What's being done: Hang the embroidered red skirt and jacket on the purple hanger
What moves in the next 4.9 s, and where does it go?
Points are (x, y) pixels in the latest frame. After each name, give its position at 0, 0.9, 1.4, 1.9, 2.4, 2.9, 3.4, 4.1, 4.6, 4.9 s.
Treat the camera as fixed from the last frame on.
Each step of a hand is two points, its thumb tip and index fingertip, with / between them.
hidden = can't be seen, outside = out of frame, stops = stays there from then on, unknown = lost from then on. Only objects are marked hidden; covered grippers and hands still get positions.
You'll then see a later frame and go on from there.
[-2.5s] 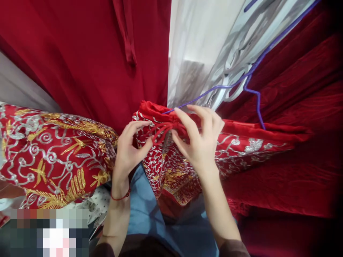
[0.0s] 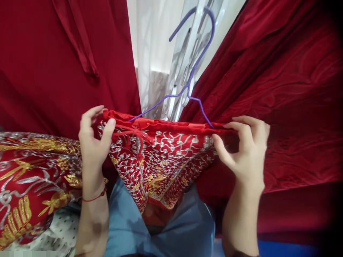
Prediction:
embroidered red skirt: (160, 158) (169, 167) (182, 176) stops
red and gold embroidered jacket: (35, 182) (35, 182) (35, 182) outside (64, 152) (86, 183) (101, 182) (95, 170) (98, 165) (82, 152)
left hand: (110, 120)/(105, 110) (115, 109)/(118, 110) (126, 147)/(116, 132) unknown
right hand: (213, 137)/(222, 127) (227, 124)/(236, 125) (68, 199)/(50, 171) outside (117, 76)/(114, 88) (74, 179)/(81, 133) (113, 156)/(119, 146) (100, 136)/(102, 138) (91, 113)/(96, 114) (83, 104)/(91, 97)

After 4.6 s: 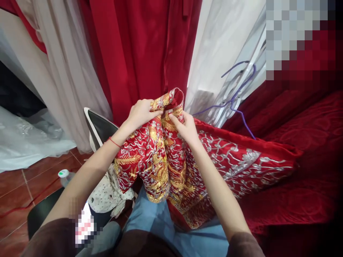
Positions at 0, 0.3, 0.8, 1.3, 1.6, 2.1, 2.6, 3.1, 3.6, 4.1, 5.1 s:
embroidered red skirt: (225, 170) (225, 170) (199, 170) (202, 169) stops
red and gold embroidered jacket: (150, 150) (141, 139) (133, 135) (143, 139) (144, 120) (153, 129) (160, 136) (167, 136) (172, 120) (193, 114) (192, 113)
purple hanger: (232, 103) (232, 103) (232, 103) (232, 103) (234, 105) (235, 104) (243, 103) (243, 103) (243, 103) (231, 103) (232, 102)
left hand: (162, 111)/(155, 107) (150, 94)/(136, 94) (156, 78)/(140, 79) (195, 101)/(175, 100) (192, 48)/(170, 54) (200, 95)/(179, 102) (226, 110)/(197, 113) (231, 109)/(205, 116) (197, 107)/(182, 109) (188, 97)/(182, 99) (166, 93)/(168, 91)
right hand: (169, 113)/(168, 115) (163, 108)/(165, 105) (162, 122)/(166, 132) (252, 114)/(247, 121) (245, 112)/(237, 136) (227, 127)/(224, 136) (214, 130)/(212, 139) (213, 132)/(216, 140) (221, 126)/(218, 128) (234, 98)/(221, 113) (232, 97)/(219, 108)

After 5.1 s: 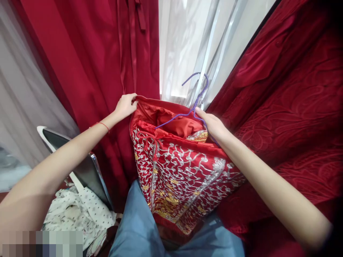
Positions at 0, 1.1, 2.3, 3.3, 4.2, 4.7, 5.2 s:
red and gold embroidered jacket: (166, 120) (151, 153) (179, 148) (183, 177) (183, 173) (193, 185) (194, 181)
left hand: (138, 102)/(140, 100) (170, 164)/(161, 158) (218, 141)/(220, 119) (232, 171)/(223, 157) (197, 140)/(196, 128) (238, 142)/(236, 130) (227, 165)/(219, 158)
right hand: (194, 105)/(187, 115) (197, 123)/(205, 130) (275, 135)/(262, 136) (293, 240)/(270, 233) (226, 230)/(225, 231) outside unknown

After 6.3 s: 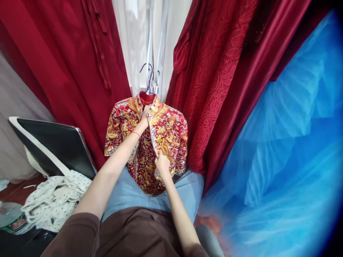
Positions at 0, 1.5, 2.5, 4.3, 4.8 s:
right hand: (157, 158)/(158, 154) (201, 141)/(200, 148) (164, 128)/(168, 123) (151, 171)/(153, 170) (151, 173)/(153, 166)

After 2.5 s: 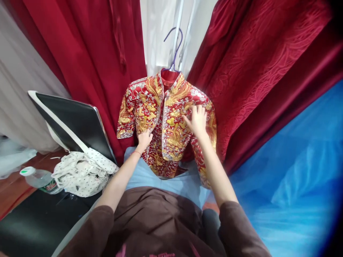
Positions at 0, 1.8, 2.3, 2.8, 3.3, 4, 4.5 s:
left hand: (152, 136)/(150, 135) (160, 156)/(160, 153) (161, 157)/(161, 154) (161, 158)/(160, 155) (162, 155)/(162, 154) (163, 156)/(162, 152) (162, 156)/(160, 155)
right hand: (183, 115)/(188, 109) (164, 157)/(164, 156) (163, 159)/(165, 153) (164, 157)/(166, 153) (163, 157)/(165, 155) (164, 155)/(166, 156) (163, 154)/(163, 160)

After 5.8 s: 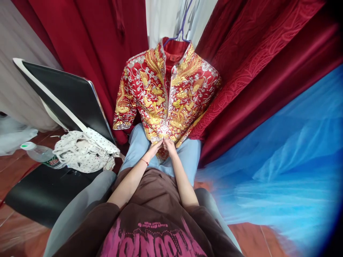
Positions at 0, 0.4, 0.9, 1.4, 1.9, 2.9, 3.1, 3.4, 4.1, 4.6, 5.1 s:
red and gold embroidered jacket: (167, 94) (168, 97) (166, 100) (164, 98) (162, 104) (164, 102) stops
left hand: (163, 141)/(163, 139) (163, 141)/(162, 140) (163, 143)/(157, 145) (161, 127)/(162, 127) (160, 125)/(159, 127) (139, 59)/(136, 55) (137, 58)/(135, 59) (135, 46)/(132, 59) (137, 54)/(134, 65) (165, 55)/(157, 58) (162, 54)/(156, 59)
right hand: (162, 139)/(165, 145) (162, 136)/(163, 142) (164, 122)/(162, 127) (161, 119)/(159, 124) (162, 81)/(159, 85) (198, 65)/(204, 67) (203, 66)/(205, 75) (205, 60)/(210, 72) (200, 69)/(206, 80) (171, 76)/(174, 80) (169, 76)/(170, 78)

